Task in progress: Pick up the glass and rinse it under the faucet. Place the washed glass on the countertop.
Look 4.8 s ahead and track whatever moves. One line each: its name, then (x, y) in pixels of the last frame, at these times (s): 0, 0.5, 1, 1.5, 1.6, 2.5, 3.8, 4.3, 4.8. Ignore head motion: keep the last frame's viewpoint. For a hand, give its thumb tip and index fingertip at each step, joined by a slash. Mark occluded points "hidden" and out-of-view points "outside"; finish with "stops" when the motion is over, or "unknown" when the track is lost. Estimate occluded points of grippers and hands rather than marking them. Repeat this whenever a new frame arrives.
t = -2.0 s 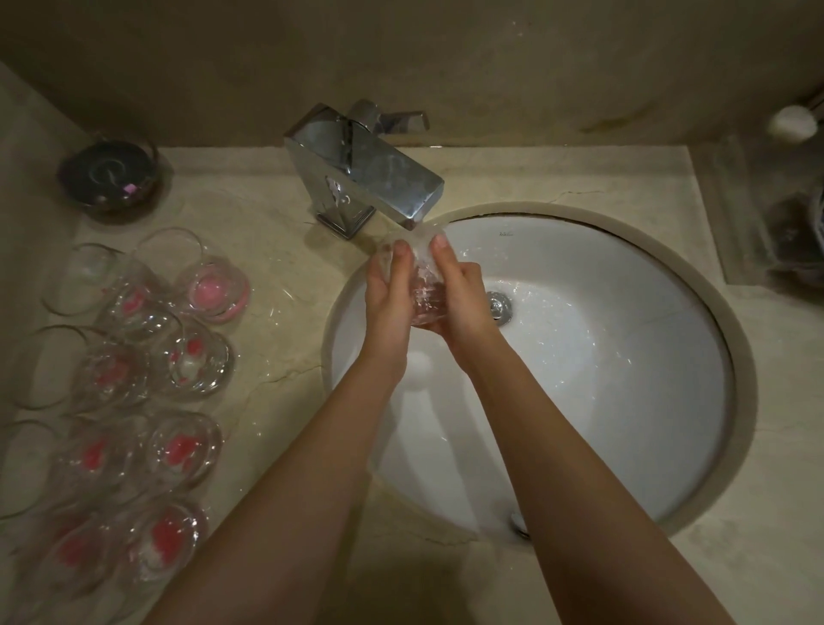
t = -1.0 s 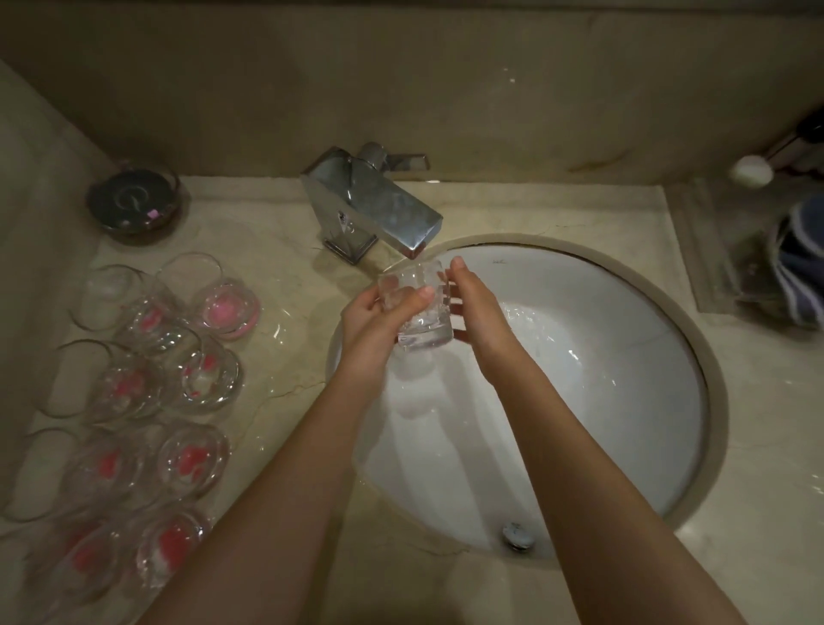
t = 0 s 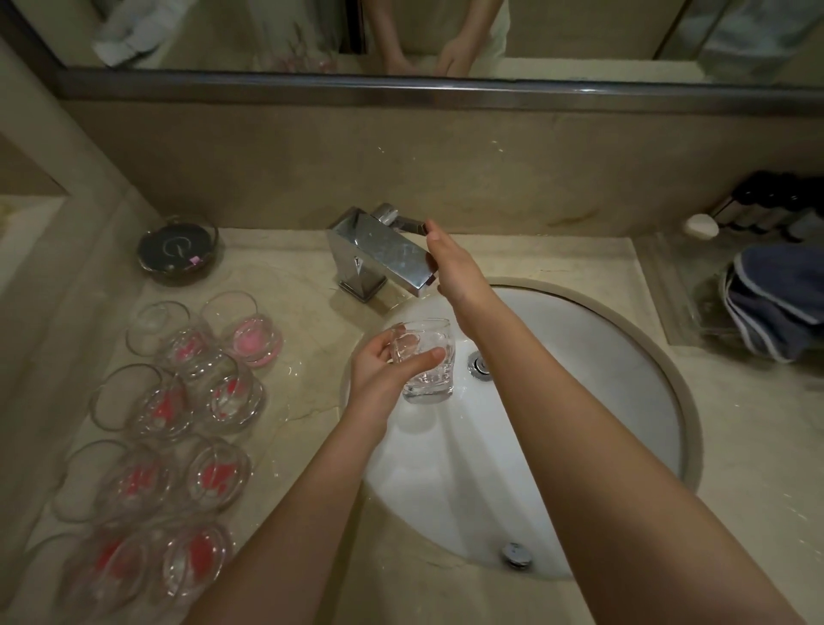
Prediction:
clear drinking glass: (425, 361) (460, 406) (535, 417) outside outside outside (816, 409) stops
clear drinking glass: (185, 562) (185, 562) (185, 562) (185, 562) (185, 562) (185, 562) (185, 562) (185, 562) (188, 544)
left hand: (445, 357)/(412, 330) (472, 358)/(460, 390) (573, 390)/(535, 398) outside outside outside (627, 469)/(621, 406) (209, 545)/(210, 461) (164, 616)/(160, 505)
right hand: (430, 231)/(427, 218) (461, 361)/(459, 374) (560, 385)/(542, 380) outside outside outside (683, 488)/(670, 423) (297, 503)/(262, 433) (191, 578)/(151, 512)

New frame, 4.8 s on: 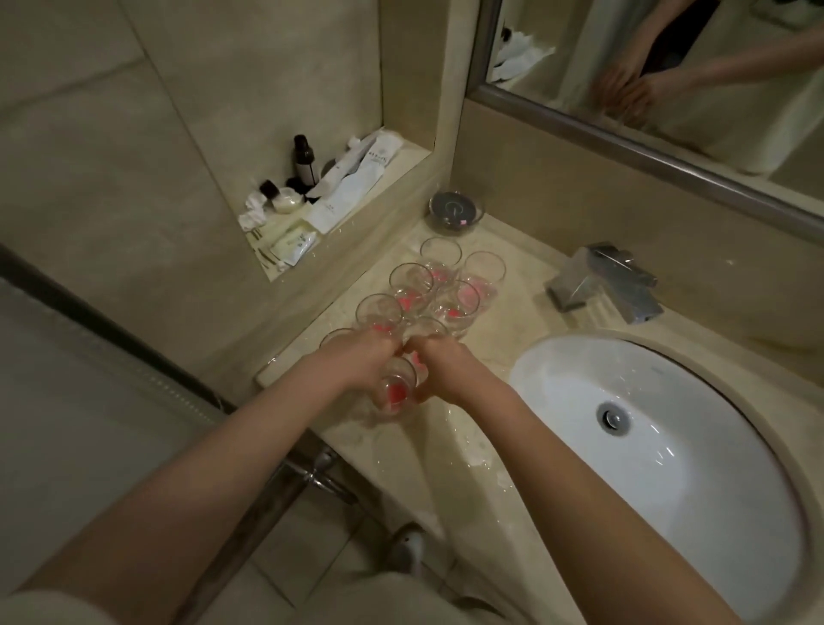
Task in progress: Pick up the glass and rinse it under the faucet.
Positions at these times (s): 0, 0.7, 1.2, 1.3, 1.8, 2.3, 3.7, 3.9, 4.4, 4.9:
clear drinking glass: (394, 385) (419, 392) (563, 391) (582, 387) (593, 370) (586, 353) (608, 361) (618, 361) stops
left hand: (385, 409)/(402, 352) (429, 418)/(432, 348) (578, 428)/(579, 363) (600, 424)/(601, 362) (613, 393)/(608, 342) (610, 373)/(598, 328) (635, 350)/(601, 324) (651, 349)/(631, 355) (658, 355)/(658, 356) (642, 350)/(644, 354)
right hand: (414, 398)/(404, 351) (435, 408)/(426, 357) (594, 416)/(583, 369) (614, 413)/(605, 368) (674, 337)/(670, 330) (642, 280)/(644, 274) (651, 348)/(617, 352) (652, 347)/(630, 352) (656, 342)/(616, 364) (649, 351)/(619, 367)

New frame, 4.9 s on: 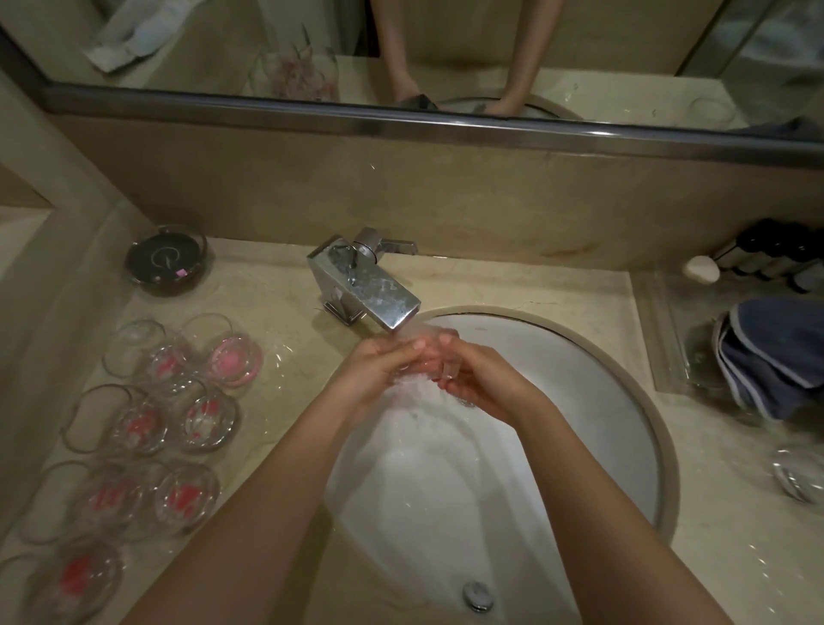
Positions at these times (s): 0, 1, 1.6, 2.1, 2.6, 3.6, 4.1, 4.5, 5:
clear drinking glass: (427, 354) (421, 357) (425, 359) (420, 360) (418, 361) (423, 360) (421, 369) (409, 373) (408, 359)
left hand: (426, 348)/(437, 344) (422, 353)/(431, 345) (430, 353)/(435, 343) (418, 352)/(428, 347) (418, 341)/(428, 344) (419, 350)/(427, 344) (424, 355)/(434, 352) (410, 341)/(410, 346) (402, 333)/(397, 325)
right hand: (439, 338)/(427, 362) (438, 357)/(433, 336) (442, 329)/(428, 363) (434, 342)/(424, 359) (430, 358)/(423, 346) (446, 336)/(426, 364) (431, 344)/(423, 360) (426, 354)/(402, 388) (426, 326)/(413, 333)

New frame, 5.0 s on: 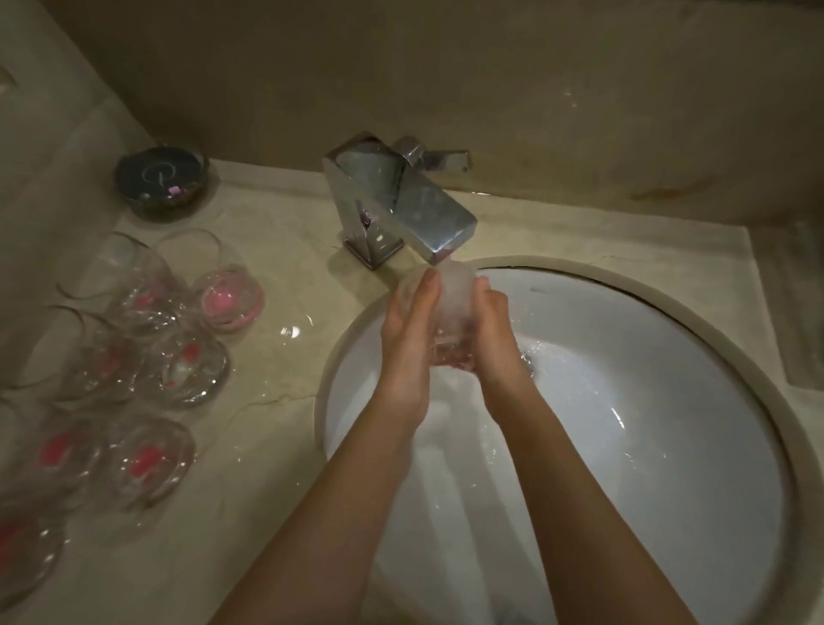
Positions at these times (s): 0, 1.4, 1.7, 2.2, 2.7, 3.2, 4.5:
clear drinking glass: (447, 313) (456, 327) (458, 341) (457, 355) (446, 329) (434, 324) (573, 506)
left hand: (444, 271)/(435, 271) (426, 281)/(455, 279) (433, 284)/(460, 287) (476, 357)/(451, 305) (475, 353)/(439, 294) (469, 355)/(427, 294) (559, 403)/(557, 449)
right hand: (476, 269)/(454, 284) (461, 284)/(443, 288) (481, 281)/(450, 293) (466, 313)/(465, 319) (494, 196)/(499, 185) (450, 161)/(464, 148) (559, 408)/(541, 456)

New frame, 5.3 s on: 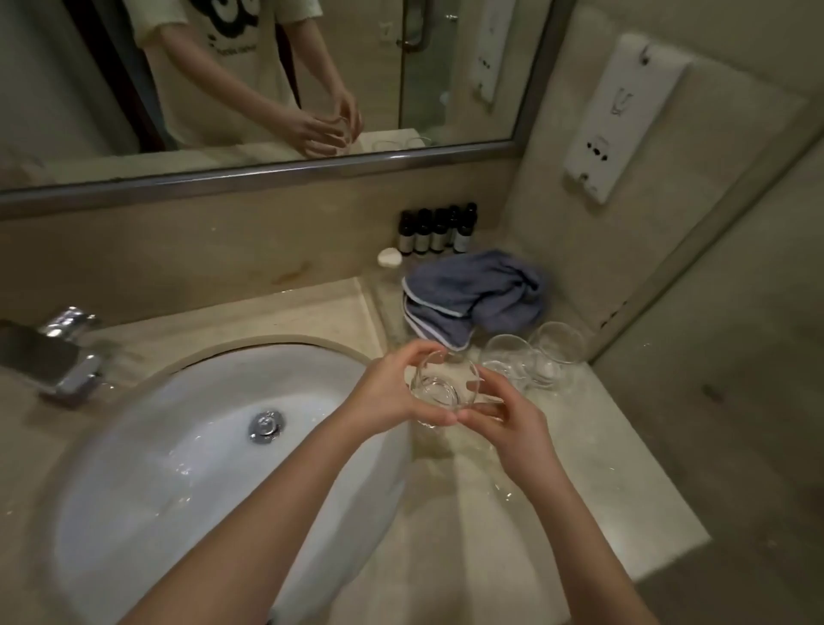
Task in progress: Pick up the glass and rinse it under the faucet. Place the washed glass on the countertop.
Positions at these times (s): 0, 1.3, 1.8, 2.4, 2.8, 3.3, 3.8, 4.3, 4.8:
clear drinking glass: outside outside outside outside outside outside outside (85, 477) (141, 445)
left hand: (456, 421)/(449, 351) (457, 403)/(447, 340) (268, 501)/(272, 436) outside outside outside outside (61, 520)/(36, 450) (122, 475)/(99, 415)
right hand: (454, 416)/(468, 368) (454, 390)/(474, 352) (306, 498)/(303, 437) outside outside outside outside (40, 512)/(49, 448) (151, 376)/(150, 360)

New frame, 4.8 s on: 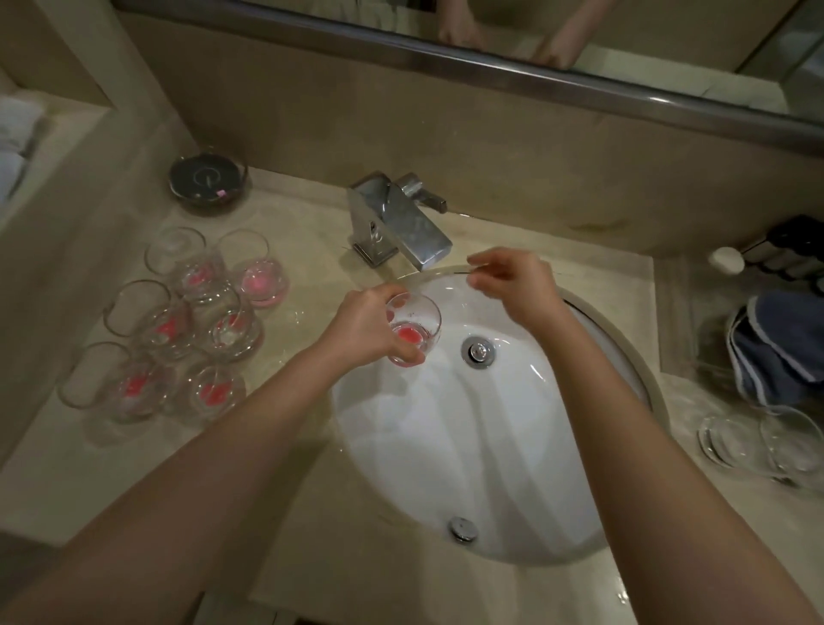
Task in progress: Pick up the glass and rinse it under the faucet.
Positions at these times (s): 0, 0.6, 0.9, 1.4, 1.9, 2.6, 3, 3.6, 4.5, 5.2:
clear drinking glass: (412, 327) (421, 306) (422, 305) (417, 308) (436, 300) (444, 301) (442, 304) (439, 309) (443, 309) (450, 319)
left hand: (423, 359)/(408, 292) (438, 330)/(415, 277) (439, 326)/(418, 276) (438, 317)/(411, 279) (431, 301)/(414, 285) (446, 298)/(456, 291) (446, 297)/(451, 292) (447, 299)/(449, 300) (449, 289)/(455, 293) (453, 286)/(461, 308)
right hand: (468, 282)/(468, 265) (444, 203)/(438, 197) (448, 198)/(440, 194) (455, 252)/(450, 269) (458, 271)/(439, 295) (469, 271)/(443, 302) (465, 277)/(451, 312) (454, 326)/(453, 291) (452, 327)/(452, 286) (475, 289)/(452, 309)

